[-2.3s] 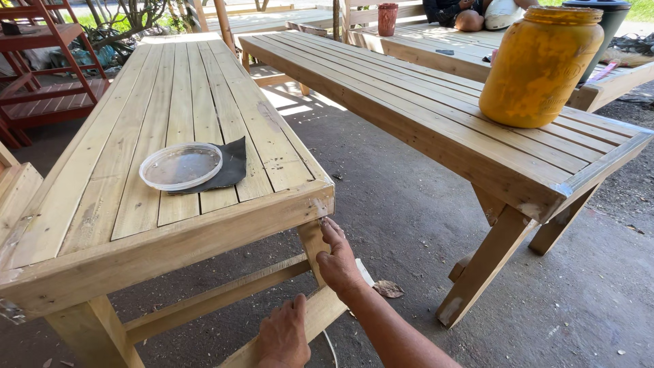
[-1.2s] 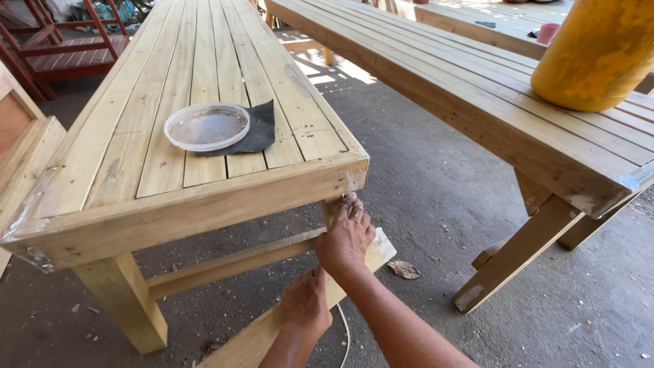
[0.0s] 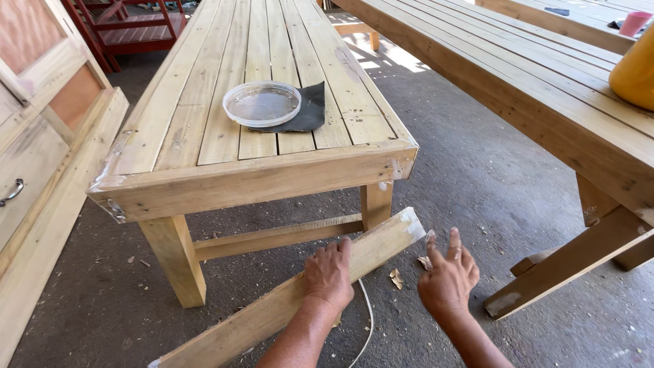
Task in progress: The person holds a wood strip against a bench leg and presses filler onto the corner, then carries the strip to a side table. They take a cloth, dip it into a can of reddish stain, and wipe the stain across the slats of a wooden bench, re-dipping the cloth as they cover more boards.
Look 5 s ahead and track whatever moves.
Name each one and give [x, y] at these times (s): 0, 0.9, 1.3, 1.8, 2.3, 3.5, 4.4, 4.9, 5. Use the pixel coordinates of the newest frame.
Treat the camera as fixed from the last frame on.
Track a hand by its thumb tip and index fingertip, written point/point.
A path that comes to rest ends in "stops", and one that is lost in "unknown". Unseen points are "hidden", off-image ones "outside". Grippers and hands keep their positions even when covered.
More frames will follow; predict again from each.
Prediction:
short wooden plank with filler on its ends: [296, 296] [308, 281] [312, 276] [307, 278] [276, 297] [282, 304] stops
left hand: [343, 279]/[344, 244] [342, 277]/[352, 241] [341, 274]/[355, 242] [336, 272]/[351, 242] [327, 279]/[334, 246] [332, 288]/[331, 250] stops
right hand: [439, 275]/[434, 235] [455, 249]/[437, 231] [458, 245]/[437, 226] [452, 244]/[430, 223] [407, 227]/[406, 185] [371, 220]/[400, 179] [360, 229]/[395, 187] [359, 226]/[395, 177] [358, 224]/[396, 177]

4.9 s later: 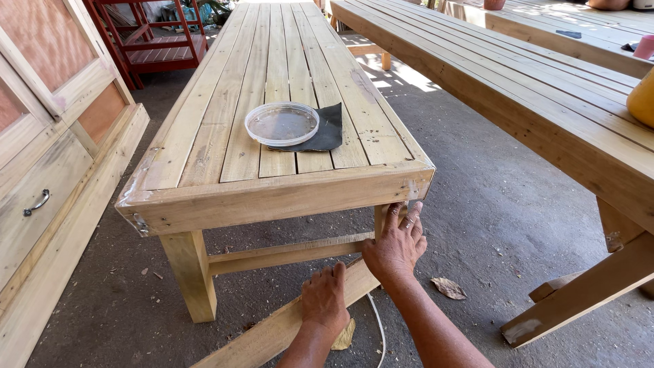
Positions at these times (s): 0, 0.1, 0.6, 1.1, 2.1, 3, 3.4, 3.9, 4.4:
short wooden plank with filler on its ends: [292, 321] [292, 321] [297, 319] [301, 323] [338, 314] [340, 310] [345, 303] [370, 304] [374, 296]
left hand: [341, 309]/[338, 268] [340, 307]/[339, 267] [341, 309]/[339, 269] [343, 308]/[341, 272] [365, 317]/[362, 272] [371, 312]/[369, 268] [380, 307]/[384, 262] [402, 314]/[402, 263] [400, 302]/[399, 254]
right hand: [368, 245]/[404, 199] [368, 244]/[405, 199] [392, 238]/[414, 199] [373, 250]/[409, 208] [436, 255]/[451, 196] [473, 239]/[450, 193] [504, 287]/[479, 273] [541, 292]/[506, 269] [548, 289]/[517, 266]

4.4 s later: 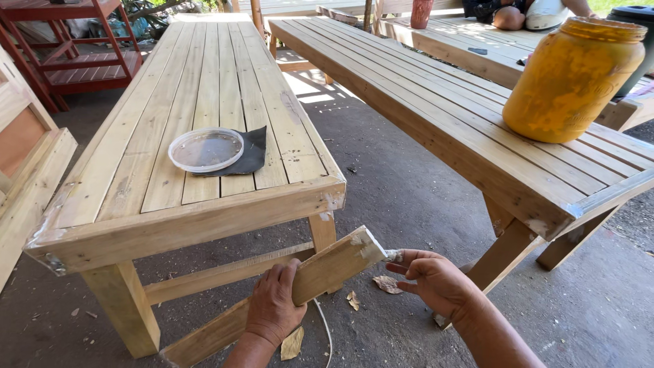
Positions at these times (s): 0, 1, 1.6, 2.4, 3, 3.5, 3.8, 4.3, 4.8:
short wooden plank with filler on its ends: [278, 298] [262, 289] [259, 286] [228, 304] [227, 306] [233, 306] stops
left hand: [303, 300]/[297, 259] [289, 289]/[291, 253] [284, 291]/[291, 257] [265, 298]/[267, 260] [263, 301]/[263, 261] [270, 304]/[268, 258] [268, 306]/[266, 262] [267, 306]/[262, 264] [264, 307]/[259, 265]
right hand: [410, 273]/[391, 258] [396, 276]/[373, 254] [391, 266]/[372, 248] [372, 227]/[361, 204] [372, 209]/[352, 181] [368, 202]/[345, 173] [367, 211]/[347, 165] [356, 243]/[346, 197] [344, 230]/[348, 188]

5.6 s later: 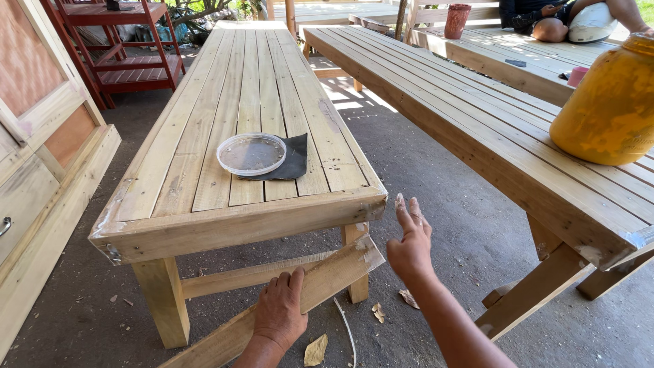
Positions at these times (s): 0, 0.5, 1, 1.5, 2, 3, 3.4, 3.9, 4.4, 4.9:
left hand: [305, 314]/[301, 269] [304, 315]/[298, 270] [303, 313]/[297, 269] [303, 314]/[296, 270] [300, 318]/[293, 273] stops
right hand: [397, 245]/[398, 199] [405, 246]/[384, 197] [413, 254]/[387, 208] [411, 245]/[402, 199] [412, 249]/[391, 206] [395, 259]/[396, 221] [392, 249]/[388, 217] [387, 260]/[391, 217] [376, 265]/[389, 221] [379, 253]/[385, 216]

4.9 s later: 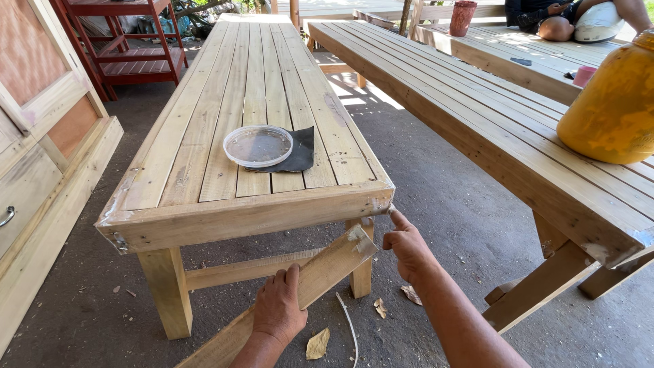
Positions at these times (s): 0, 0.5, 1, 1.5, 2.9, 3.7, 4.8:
right hand: [385, 246]/[391, 210] [430, 228]/[393, 193] [430, 243]/[383, 222] [427, 244]/[391, 221] [411, 210]/[395, 172] [425, 199]/[381, 184] [414, 188]/[384, 180]

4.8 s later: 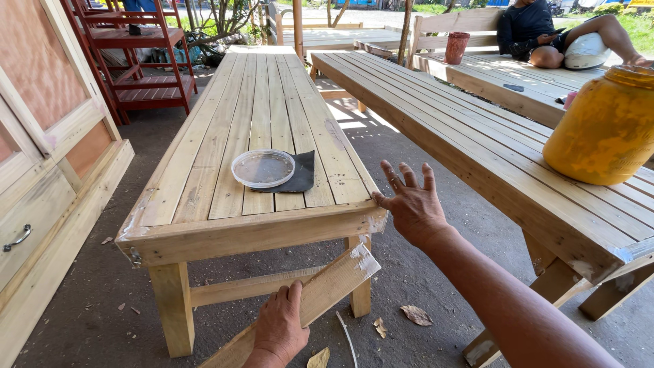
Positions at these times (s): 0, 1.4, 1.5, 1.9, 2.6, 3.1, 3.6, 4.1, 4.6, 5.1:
short wooden plank with filler on its ends: [284, 322] [309, 312] [309, 307] [302, 304] [293, 303] [291, 295] [280, 298] [284, 290] [284, 267] [265, 253]
left hand: [306, 329]/[298, 284] [332, 314]/[320, 267] [331, 310]/[319, 263] [325, 307]/[316, 262] [320, 308]/[314, 263] [318, 302]/[311, 256] [304, 306]/[299, 257] [302, 305]/[295, 251] [294, 284]/[289, 233] [278, 258]/[266, 221]
right hand: [400, 206]/[374, 198] [432, 263]/[406, 250] [434, 262]/[405, 242] [430, 263]/[402, 249] [418, 274]/[388, 241] [406, 260]/[383, 220] [395, 203]/[375, 179] [382, 178]/[362, 173] [388, 175]/[354, 167] [383, 167]/[345, 161]

